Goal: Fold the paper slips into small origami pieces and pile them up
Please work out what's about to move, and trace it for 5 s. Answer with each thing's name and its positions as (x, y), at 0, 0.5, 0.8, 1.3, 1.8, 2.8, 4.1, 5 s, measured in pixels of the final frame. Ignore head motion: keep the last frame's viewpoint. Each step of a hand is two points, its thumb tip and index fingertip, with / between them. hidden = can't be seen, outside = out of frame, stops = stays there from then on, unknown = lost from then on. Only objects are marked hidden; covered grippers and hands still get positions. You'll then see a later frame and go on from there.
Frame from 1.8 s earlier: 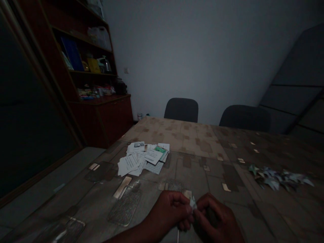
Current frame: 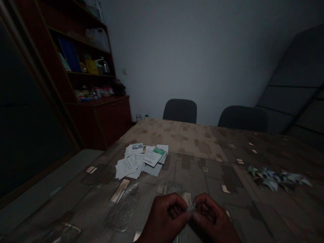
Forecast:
small folded paper piece: (191, 208) (192, 209) (192, 211) (193, 211) (192, 210) (190, 222) stops
left hand: (188, 216)/(187, 216) (191, 218)/(189, 217) (189, 216)/(187, 217) (195, 217)/(186, 216) (194, 216)/(187, 216) (187, 212)/(193, 216) (192, 213)/(187, 215) (192, 212)/(187, 216)
right hand: (194, 211)/(196, 211) (194, 212)/(194, 219) (198, 210)/(194, 215) (200, 211)/(198, 215) (197, 213)/(197, 217) (193, 219)/(196, 224) (194, 222)/(195, 226) (194, 219)/(196, 223)

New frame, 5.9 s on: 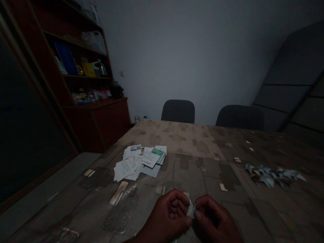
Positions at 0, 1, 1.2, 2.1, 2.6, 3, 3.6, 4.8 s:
left hand: (194, 224)/(187, 210) (190, 221)/(185, 218) (188, 223)/(186, 218) (185, 216)/(186, 224) (191, 213)/(184, 216) (185, 209)/(188, 216) (187, 214)/(188, 229) (189, 218)/(189, 229)
right hand: (193, 210)/(195, 214) (195, 217)/(191, 222) (197, 216)/(192, 221) (192, 221)/(192, 219) (194, 218)/(190, 221) (195, 211)/(198, 225) (192, 215)/(195, 224) (192, 217)/(191, 211)

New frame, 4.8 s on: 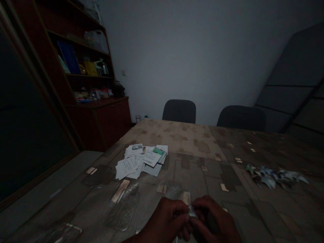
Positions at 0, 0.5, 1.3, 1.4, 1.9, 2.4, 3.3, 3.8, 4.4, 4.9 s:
small folded paper piece: (192, 211) (192, 215) (193, 212) (193, 212) (193, 211) (195, 212) (195, 213) (195, 210) (197, 220) (196, 224)
left hand: (190, 217)/(190, 228) (190, 220)/(188, 228) (189, 216)/(191, 224) (188, 215)/(191, 223) (189, 213)/(190, 223) (190, 215)/(189, 219) (191, 216)/(192, 221) (191, 214)/(192, 223) (196, 219)/(190, 217) (194, 221)/(188, 221)
right hand: (193, 216)/(192, 210) (192, 219)/(190, 214) (193, 217)/(190, 214) (194, 217)/(190, 213) (194, 217)/(189, 213) (195, 216)/(194, 214) (196, 217)/(195, 211) (198, 216)/(197, 209) (202, 217)/(198, 219) (200, 220)/(197, 227)

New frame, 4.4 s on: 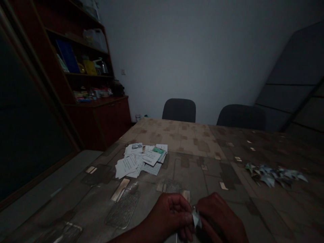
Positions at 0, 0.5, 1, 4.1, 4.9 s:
left hand: (195, 217)/(189, 215) (194, 219)/(187, 219) (190, 217)/(185, 218) (192, 217)/(189, 222) (187, 216)/(190, 223)
right hand: (201, 215)/(197, 217) (199, 218)/(196, 225) (200, 218)/(192, 217) (197, 220)/(198, 225) (195, 222)/(195, 220)

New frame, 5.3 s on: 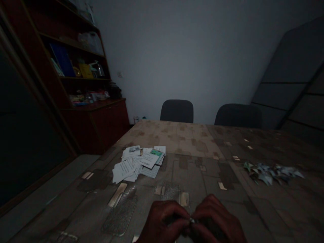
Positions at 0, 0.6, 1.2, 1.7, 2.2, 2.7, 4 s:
small folded paper piece: (192, 221) (190, 216) (190, 214) (190, 223) (187, 226) (187, 227) (196, 215)
left hand: (188, 221)/(190, 227) (187, 212)/(187, 219) (183, 213)/(186, 215) (186, 217)/(189, 218) (181, 220)/(186, 221) (178, 219)/(184, 220) (177, 192)/(177, 203)
right hand: (193, 222)/(194, 225) (197, 217)/(196, 221) (197, 212)/(196, 217) (192, 213)/(194, 220) (194, 219)/(192, 221) (193, 217)/(191, 221) (201, 211)/(199, 214)

